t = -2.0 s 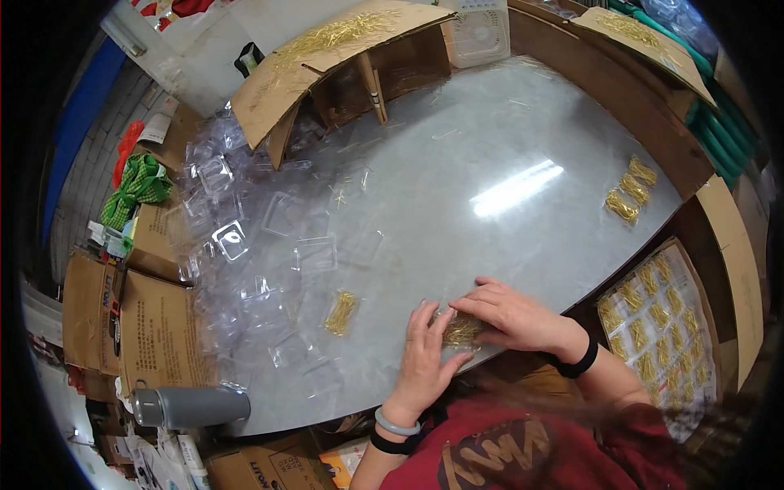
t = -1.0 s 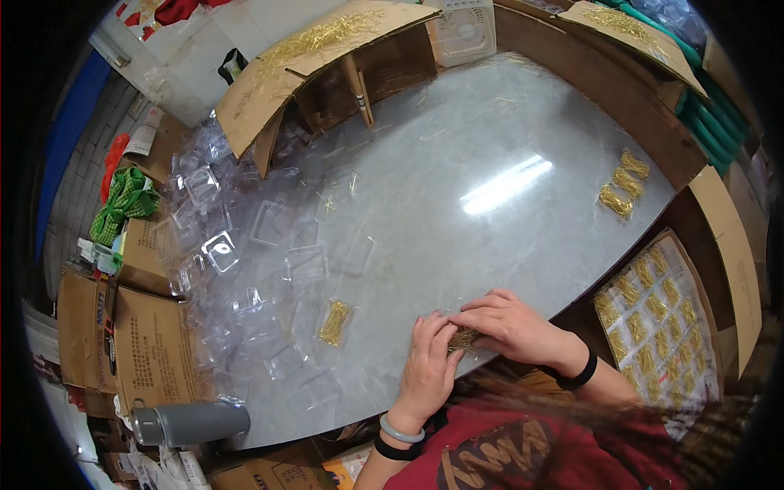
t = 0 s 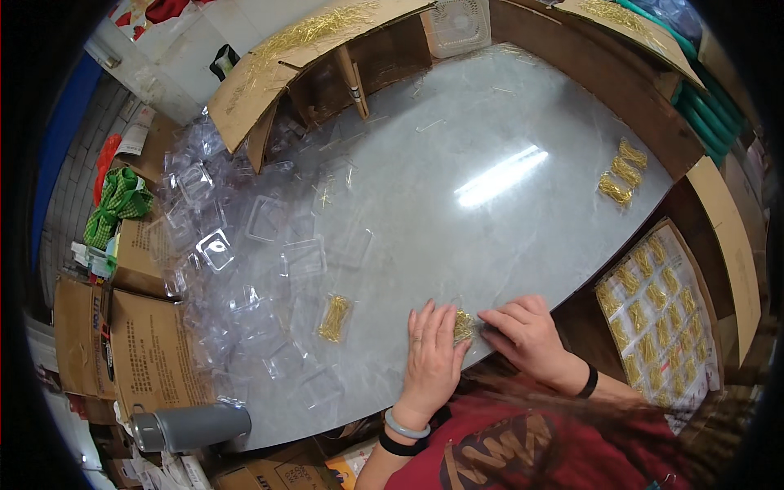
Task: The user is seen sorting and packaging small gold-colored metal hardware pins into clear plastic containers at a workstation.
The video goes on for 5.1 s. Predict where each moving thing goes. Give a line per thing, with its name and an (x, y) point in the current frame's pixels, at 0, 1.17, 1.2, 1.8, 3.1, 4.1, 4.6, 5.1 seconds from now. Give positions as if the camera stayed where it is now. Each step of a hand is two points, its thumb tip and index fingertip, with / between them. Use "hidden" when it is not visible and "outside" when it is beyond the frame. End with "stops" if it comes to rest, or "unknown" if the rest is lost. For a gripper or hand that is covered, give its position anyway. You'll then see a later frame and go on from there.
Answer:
clear plastic container of gold pins: (333, 317) (333, 317) (333, 317) (333, 317) (333, 317) (449, 414) (443, 412) (425, 349)
small pile of gold pins: (462, 326) (451, 336) (451, 339) (432, 334) (443, 332) (443, 331) (443, 411) hidden
left hand: (464, 341)/(450, 308) (461, 352)/(437, 304) (460, 352)/(436, 303) (430, 359)/(410, 323) (332, 344)/(341, 344) (435, 433)/(441, 435) (439, 422)/(447, 423) (410, 365)/(401, 360)
right hand: (489, 335)/(483, 313) (462, 342)/(444, 314) (461, 342)/(442, 314) (466, 347)/(444, 329) (476, 335)/(453, 317) (476, 335)/(453, 317) (471, 412)/(446, 404) (451, 352)/(428, 342)

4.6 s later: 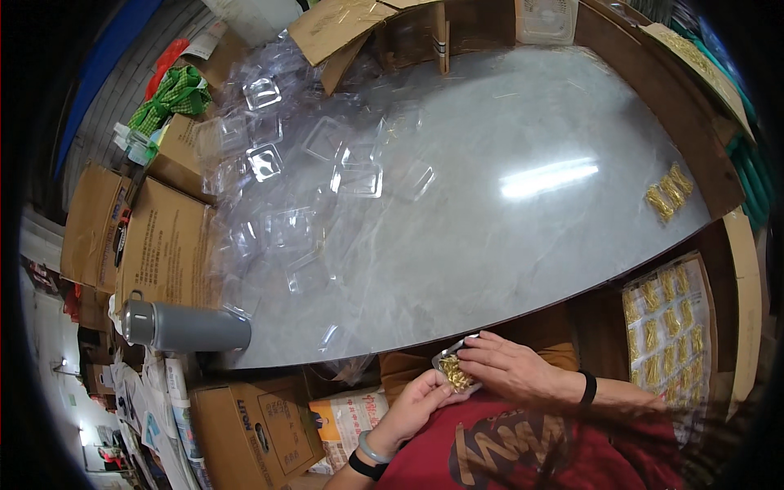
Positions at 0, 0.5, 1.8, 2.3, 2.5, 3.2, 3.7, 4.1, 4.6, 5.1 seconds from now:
clear plastic container of gold pins: (457, 370) (459, 298) (468, 289) (465, 283) (464, 281) (450, 292) (479, 273) (484, 270) (492, 276) (492, 276)
left hand: (447, 383)/(455, 386) (438, 312)/(429, 307) (470, 314)/(448, 278) (463, 309)/(443, 277) (459, 308)/(445, 278) (407, 308)/(406, 263) (450, 318)/(449, 284) (477, 314)/(460, 279) (492, 308)/(472, 260) unknown
right hand: (482, 379)/(462, 362) (482, 309)/(464, 291) (488, 292)/(493, 258) (480, 301)/(478, 268) (478, 289)/(480, 257) (444, 325)/(444, 275) (470, 303)/(479, 254) (477, 293)/(489, 251) (478, 295)/(497, 252) (489, 299)/(494, 247)

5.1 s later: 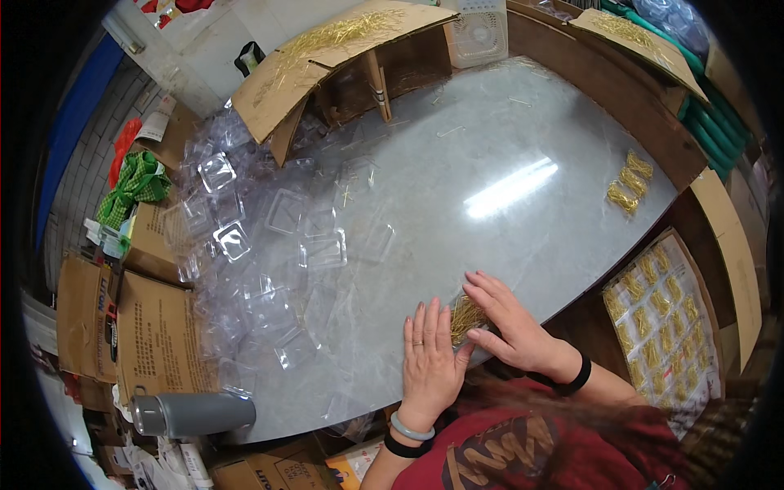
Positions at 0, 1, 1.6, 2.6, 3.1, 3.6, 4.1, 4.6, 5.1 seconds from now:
clear plastic container of gold pins: (466, 318) (541, 250) (591, 228) (623, 210) stops
large tangled bunch of gold pins: (342, 31) (342, 31) (342, 31) (342, 31) (342, 31) (342, 31) (342, 31) (335, 29) (338, 11)
right hand: (469, 338)/(464, 288) (545, 272)/(549, 239) (594, 243)/(606, 216) (582, 431)/(563, 427) (577, 413)/(559, 361) (677, 323)/(654, 319) (418, 51)/(417, 51) (406, 35)/(410, 41) (413, 40)/(414, 42)

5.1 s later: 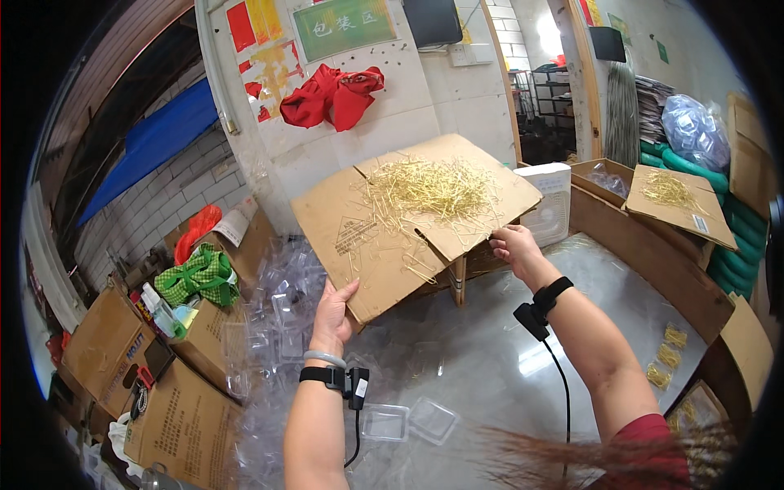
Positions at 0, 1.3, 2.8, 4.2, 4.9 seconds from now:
flat cardboard sheet: (414, 220) (489, 272) (518, 313) (559, 291) (519, 340)
large tangled bunch of gold pins: (431, 190) (523, 285) (555, 347) (573, 350) (583, 373)
left hand: (354, 280)/(345, 262) (425, 335)/(425, 322) (424, 373)/(451, 350) (457, 362)/(459, 350) (420, 405)/(446, 378)
right hand: (491, 229)/(491, 229) (548, 254)/(548, 255) (563, 338)/(567, 317) (546, 330)/(543, 327) (627, 297)/(595, 297)

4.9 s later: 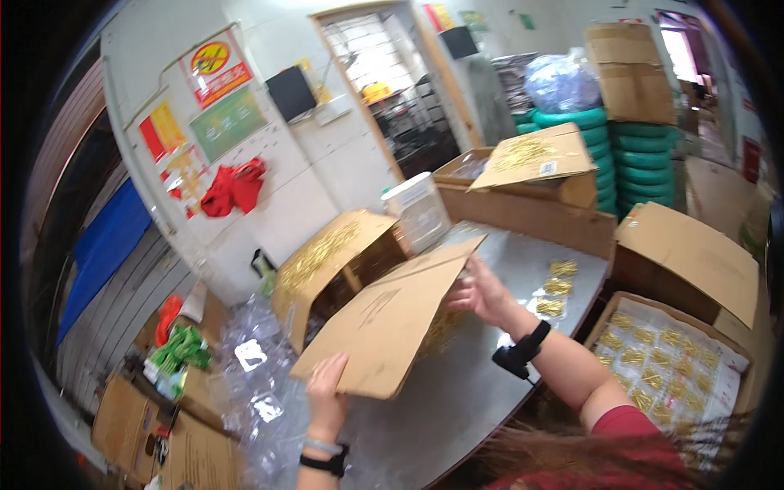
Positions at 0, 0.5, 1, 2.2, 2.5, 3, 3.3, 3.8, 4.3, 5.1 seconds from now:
flat cardboard sheet: (386, 318) (417, 284) (689, 194) (672, 252) stops
large tangled bunch of gold pins: (443, 328) (443, 328) (443, 328) (440, 310) (435, 316) (367, 336) (350, 319) (337, 315) (351, 308) (410, 264)
left hand: (336, 382)/(342, 357) (326, 434)/(309, 411) (358, 458)/(352, 444) (431, 355)/(414, 333) (425, 357)/(415, 343) (369, 380)/(365, 371) (346, 352)/(342, 346) (336, 339)/(332, 333) (339, 337)/(329, 334) (424, 350)/(418, 318)
right hand: (463, 259)/(445, 269) (511, 313)/(506, 280) (700, 233)/(708, 228) (520, 316)/(510, 297) (470, 312)/(448, 275) (404, 329)/(382, 305) (400, 311)/(389, 293) (391, 314)/(382, 305) (389, 293)/(386, 291) (433, 252)/(422, 258)

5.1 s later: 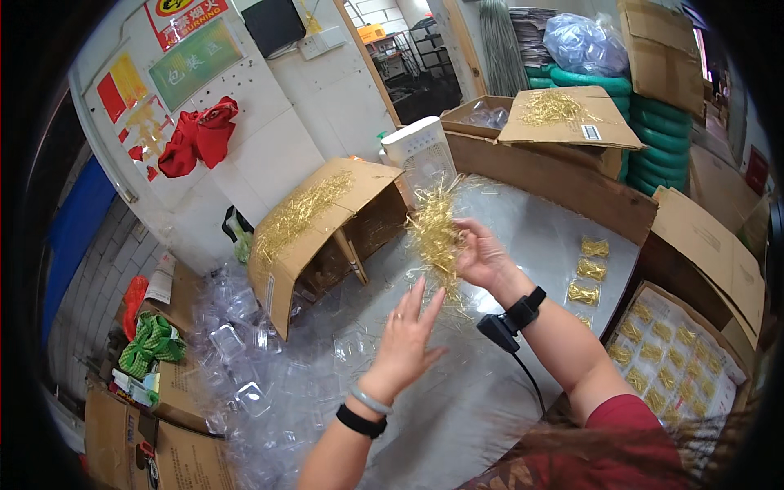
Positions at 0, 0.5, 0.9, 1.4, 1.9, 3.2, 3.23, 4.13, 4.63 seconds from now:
large tangled bunch of gold pins: (436, 233) (497, 191) (498, 194) (512, 172) (497, 185) (522, 167) (512, 173) (469, 167) (402, 226)
left hand: (444, 338)/(439, 300) (453, 476)/(440, 447) (375, 447)/(376, 443) (309, 484)/(308, 479) outside (429, 481)/(426, 478) (420, 486)/(417, 483) stops
right hand: (459, 213)/(439, 218) (496, 182)/(486, 188) (502, 193)/(501, 200) (526, 166)/(518, 167) (508, 180)/(501, 181) (519, 166)/(514, 168) (510, 174)/(506, 177) (483, 161)/(460, 162) (416, 219)/(415, 220)

